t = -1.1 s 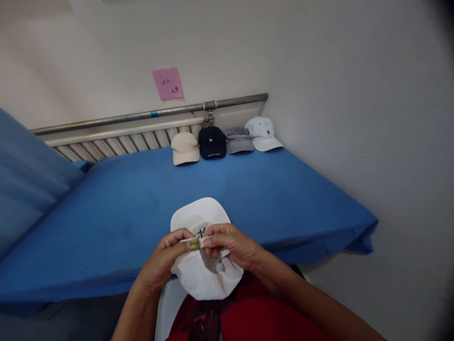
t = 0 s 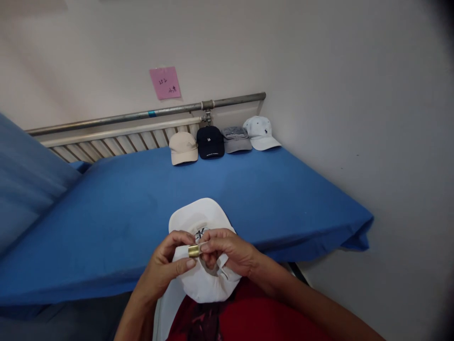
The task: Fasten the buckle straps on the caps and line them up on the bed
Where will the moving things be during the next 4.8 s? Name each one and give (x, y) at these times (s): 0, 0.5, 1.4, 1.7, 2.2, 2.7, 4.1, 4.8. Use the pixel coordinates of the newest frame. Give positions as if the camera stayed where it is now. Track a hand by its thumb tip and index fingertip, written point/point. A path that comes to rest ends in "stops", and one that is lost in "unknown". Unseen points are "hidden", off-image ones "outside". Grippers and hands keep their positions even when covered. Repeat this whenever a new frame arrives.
left hand: (192, 261)/(189, 245) (193, 258)/(190, 245) (201, 255)/(195, 245) (204, 258)/(197, 245) (192, 250)/(186, 240) (192, 253)/(185, 240) (196, 253)/(192, 242) (199, 256)/(194, 244)
right hand: (201, 249)/(202, 249) (202, 248)/(203, 250) (204, 240)/(207, 242) (203, 240)/(205, 243) (207, 237)/(209, 243) (203, 242)/(205, 247) (204, 247)/(205, 242) (207, 247)/(206, 237)

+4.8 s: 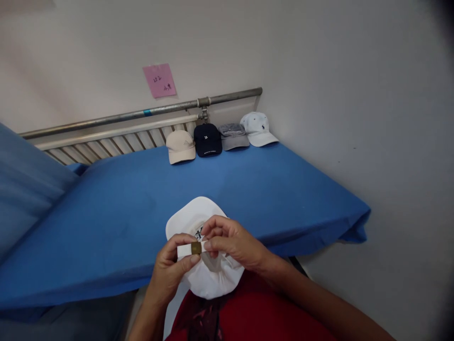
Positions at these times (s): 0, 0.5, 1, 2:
left hand: (197, 254)/(192, 242) (198, 256)/(194, 245) (182, 235)/(197, 258) (208, 263)/(197, 275)
right hand: (204, 245)/(203, 235) (203, 247)/(202, 237) (200, 259)/(211, 264) (205, 256)/(219, 264)

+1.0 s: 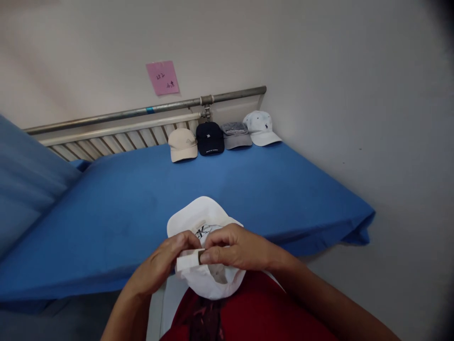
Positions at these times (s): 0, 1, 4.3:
white CK logo cap: (206, 247) (207, 252) (170, 183)
left hand: (184, 233)/(199, 256) (210, 261)/(198, 273) unknown
right hand: (202, 257)/(213, 262) (207, 254)/(221, 263) (186, 174)/(184, 176)

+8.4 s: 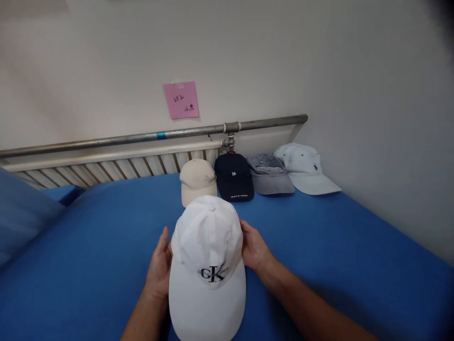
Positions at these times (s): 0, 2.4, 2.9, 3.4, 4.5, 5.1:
white CK logo cap: (208, 267) (189, 283) (190, 282) (209, 264) (149, 196) (160, 185)
right hand: (231, 218)/(229, 218) (209, 244)/(202, 249) (210, 244)/(203, 248) (232, 219)/(230, 218) (227, 223)/(223, 228) (223, 223)/(218, 229)

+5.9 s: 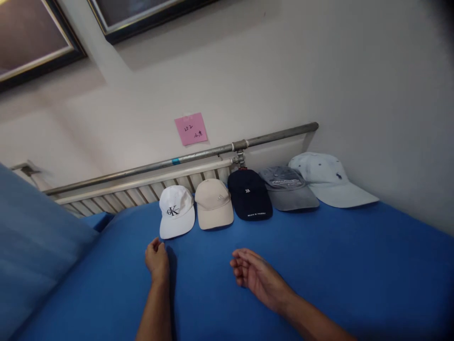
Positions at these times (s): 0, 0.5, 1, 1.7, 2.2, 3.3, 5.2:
pale blue polo cap: (328, 180) (328, 180) (328, 180) (328, 180) (328, 180) (328, 180) (342, 177)
left hand: (166, 242)/(161, 239) (230, 264)/(233, 256) (247, 278)/(253, 270) (243, 275)/(242, 266) unknown
right hand: (237, 250)/(235, 255) (245, 257)/(243, 258) (275, 306)/(265, 293) (265, 299)/(257, 291) (280, 267)/(272, 260) (310, 257)/(315, 214) (371, 195)/(363, 194)

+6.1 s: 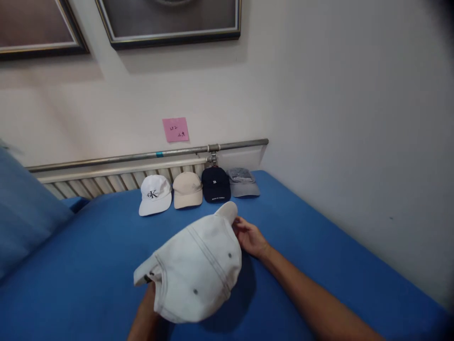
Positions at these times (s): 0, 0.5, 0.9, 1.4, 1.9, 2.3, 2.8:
pale blue polo cap: (193, 265) (201, 288) (219, 328) (225, 332) (226, 322) (226, 323) (228, 334)
right hand: (236, 225)/(232, 216) (236, 233)/(233, 223) (251, 340)/(243, 318) (255, 320)/(246, 311) (250, 336)/(239, 333) outside outside

